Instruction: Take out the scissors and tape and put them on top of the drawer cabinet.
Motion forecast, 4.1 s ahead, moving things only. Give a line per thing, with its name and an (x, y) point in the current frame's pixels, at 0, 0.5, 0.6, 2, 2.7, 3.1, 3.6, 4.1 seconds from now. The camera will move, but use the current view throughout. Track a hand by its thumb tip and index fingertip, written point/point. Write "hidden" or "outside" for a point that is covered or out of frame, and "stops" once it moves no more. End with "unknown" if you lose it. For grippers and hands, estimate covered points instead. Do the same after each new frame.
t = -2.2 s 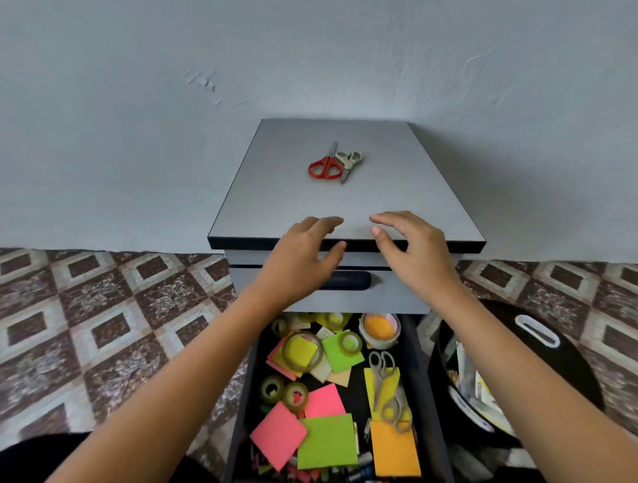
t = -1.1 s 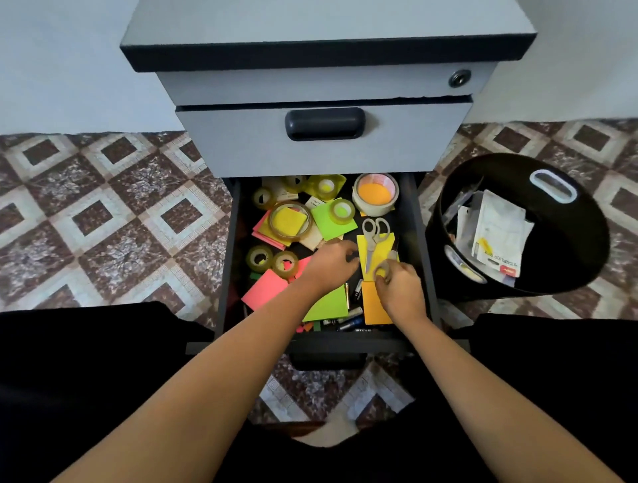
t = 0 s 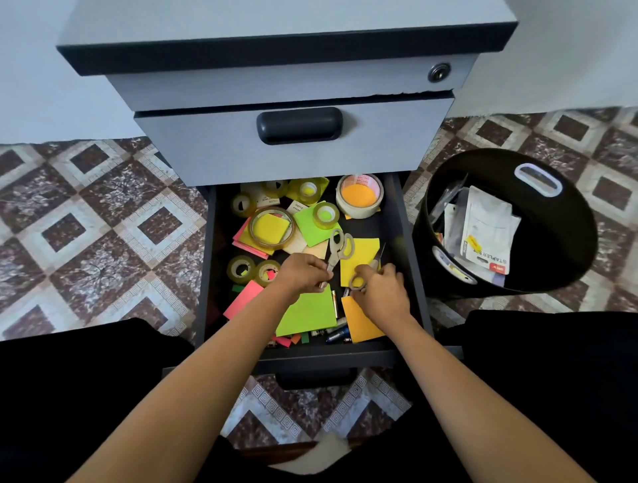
beige-handled scissors: (337, 254) (310, 226) (304, 213) outside outside outside outside outside
beige-handled scissors: (367, 276) (349, 253) (345, 247) outside outside outside outside outside
left hand: (332, 275)/(326, 273) (301, 266)/(297, 261) (297, 253)/(294, 248) outside outside outside (213, 34)/(218, 4) (252, 241)/(256, 222)
right hand: (355, 286)/(358, 264) (332, 279)/(334, 249) (327, 274)/(329, 242) outside outside outside (266, 34)/outside (292, 239)/(285, 206)

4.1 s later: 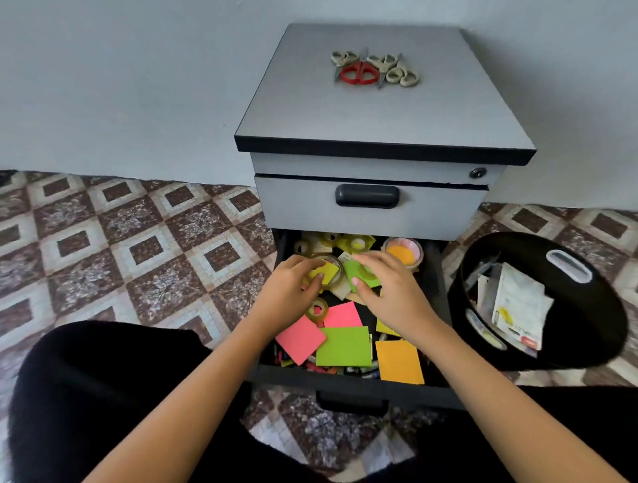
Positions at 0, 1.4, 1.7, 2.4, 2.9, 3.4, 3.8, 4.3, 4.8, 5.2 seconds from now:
small yellowish tape roll: hidden hidden (299, 303) (305, 267) (287, 164) (278, 109) (286, 98) stops
small yellowish tape roll: (317, 309) (332, 308) (336, 307) (339, 274) (334, 160) (325, 109) (319, 101) stops
left hand: (321, 275)/(324, 261) (305, 295)/(309, 279) (296, 306)/(295, 288) (309, 282)/(312, 248) (298, 182)/(288, 135) (289, 118)/(273, 84) (295, 109)/(275, 82) (295, 104)/(277, 79) (291, 120)/(275, 83) (332, 244)/(325, 219)
right hand: (353, 277)/(350, 252) (328, 322)/(338, 297) (331, 319)/(343, 294) (333, 285)/(347, 257) (322, 175)/(348, 143) (312, 113)/(338, 104) (308, 102)/(331, 101) (309, 101)/(330, 96) (326, 98)/(349, 64) (359, 217)/(369, 183)

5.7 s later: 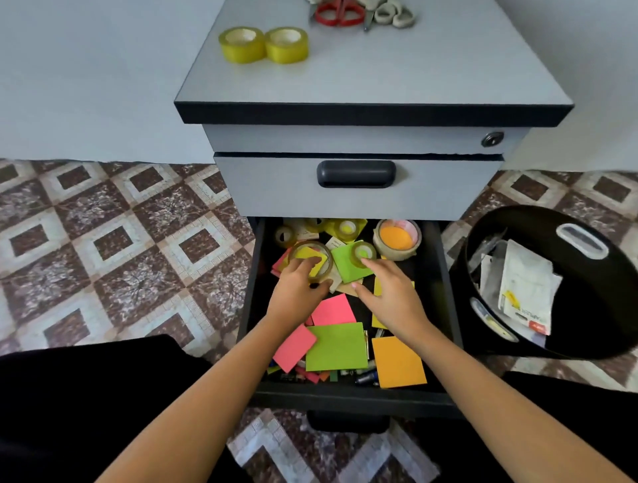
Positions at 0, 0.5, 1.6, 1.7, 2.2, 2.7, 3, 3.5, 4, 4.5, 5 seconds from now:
small yellowish tape roll: (285, 236) (286, 234) (302, 257) (300, 258) (303, 258) (290, 204) (269, 122) (225, 20) (237, 23) (239, 27) (242, 26)
small yellowish tape roll: (363, 253) (361, 254) (361, 257) (361, 257) (354, 256) (348, 195) (336, 94) (294, 28) (288, 30) (286, 26) (287, 24)
left hand: (330, 277)/(317, 255) (311, 255)/(288, 232) (296, 270)/(298, 256) (295, 271)/(297, 258) (312, 268)/(303, 252) (305, 217)/(287, 183) (288, 139)/(262, 94) (244, 22)/outside (255, 33)/outside (251, 40)/(230, 21) (259, 42)/(222, 13)
right hand: (351, 281)/(361, 254) (349, 262)/(377, 245) (351, 264)/(373, 248) (350, 263)/(373, 247) (342, 265)/(365, 241) (330, 211)/(364, 170) (311, 118)/(354, 59) (274, 43)/outside (268, 42)/outside (271, 40)/(299, 18) (272, 38)/(306, 7)

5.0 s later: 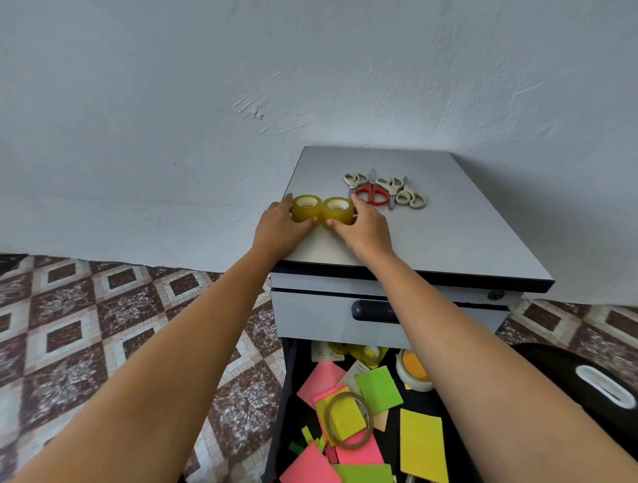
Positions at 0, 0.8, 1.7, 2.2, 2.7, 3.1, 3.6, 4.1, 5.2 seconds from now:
small yellowish tape roll: (339, 348) (339, 348) (339, 348) (339, 349) (341, 349) (344, 351) (345, 377) (327, 344) (306, 199)
small yellowish tape roll: (371, 354) (371, 354) (371, 354) (371, 353) (372, 355) (374, 354) (379, 375) (389, 342) (339, 200)
left hand: (317, 217)/(292, 196) (349, 343)/(343, 315) (352, 370)/(331, 347) (353, 358)/(323, 342) (350, 356)/(324, 341) (350, 358)/(328, 342) (352, 388)/(332, 364) (335, 362)/(312, 327) (317, 204)/(294, 188)
right hand: (327, 217)/(350, 197) (375, 341)/(387, 306) (365, 376)/(386, 360) (359, 360)/(387, 349) (364, 362)/(385, 358) (365, 360)/(386, 353) (371, 383)/(392, 369) (376, 354)/(402, 331) (331, 201)/(347, 193)

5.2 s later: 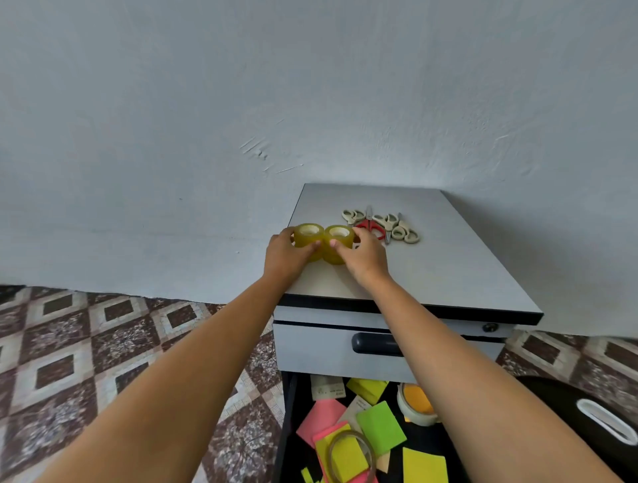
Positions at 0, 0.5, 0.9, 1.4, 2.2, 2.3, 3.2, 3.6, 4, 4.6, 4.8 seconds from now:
small yellowish tape roll: (308, 235) (309, 233) (311, 231) (312, 222) stops
small yellowish tape roll: (339, 236) (339, 235) (340, 232) (339, 224) stops
left hand: (318, 239)/(296, 225) (322, 246)/(299, 227) (319, 250)/(302, 235) (319, 241)/(305, 230) (354, 313)/(337, 275) (360, 345)/(344, 305) (358, 476)/(339, 432) (365, 482)/(329, 431) outside/(326, 427) outside/(334, 431) outside/(332, 427)
right hand: (331, 237)/(346, 229) (325, 247)/(346, 230) (332, 248)/(346, 234) (331, 240)/(345, 229) (370, 294)/(391, 255) (377, 322)/(397, 278) (399, 450)/(422, 425) (397, 419)/(439, 419) (395, 404)/(442, 409) (392, 403)/(434, 404) (394, 419)/(436, 407)

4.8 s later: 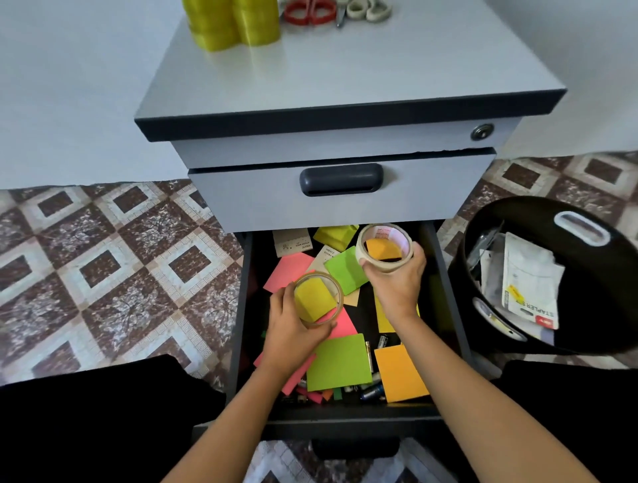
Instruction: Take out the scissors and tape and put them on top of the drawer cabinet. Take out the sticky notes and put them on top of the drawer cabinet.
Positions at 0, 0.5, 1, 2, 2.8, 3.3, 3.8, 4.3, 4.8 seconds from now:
large thin clear tape ring: (316, 300) (283, 281) (200, 203) outside (230, 21) (226, 22) (221, 22) stops
wide cream masking tape roll: (385, 248) (374, 255) (295, 67) (243, 60) (244, 64) (239, 63) stops
left hand: (337, 322)/(296, 278) (308, 308)/(251, 256) (236, 237)/(159, 178) (250, 17)/(201, 9) (238, 48)/(208, 16) (232, 57)/(196, 22) (224, 56)/(160, 6) (239, 139)/(209, 86) (310, 303)/(306, 280)
right hand: (361, 261)/(407, 243) (345, 282)/(402, 237) (253, 123)/(337, 32) (250, 71)/(257, 35) (261, 25)/(267, 7) (234, 45)/(255, 16) (239, 52)/(274, 14) (287, 96)/(304, 49) (339, 291)/(342, 258)

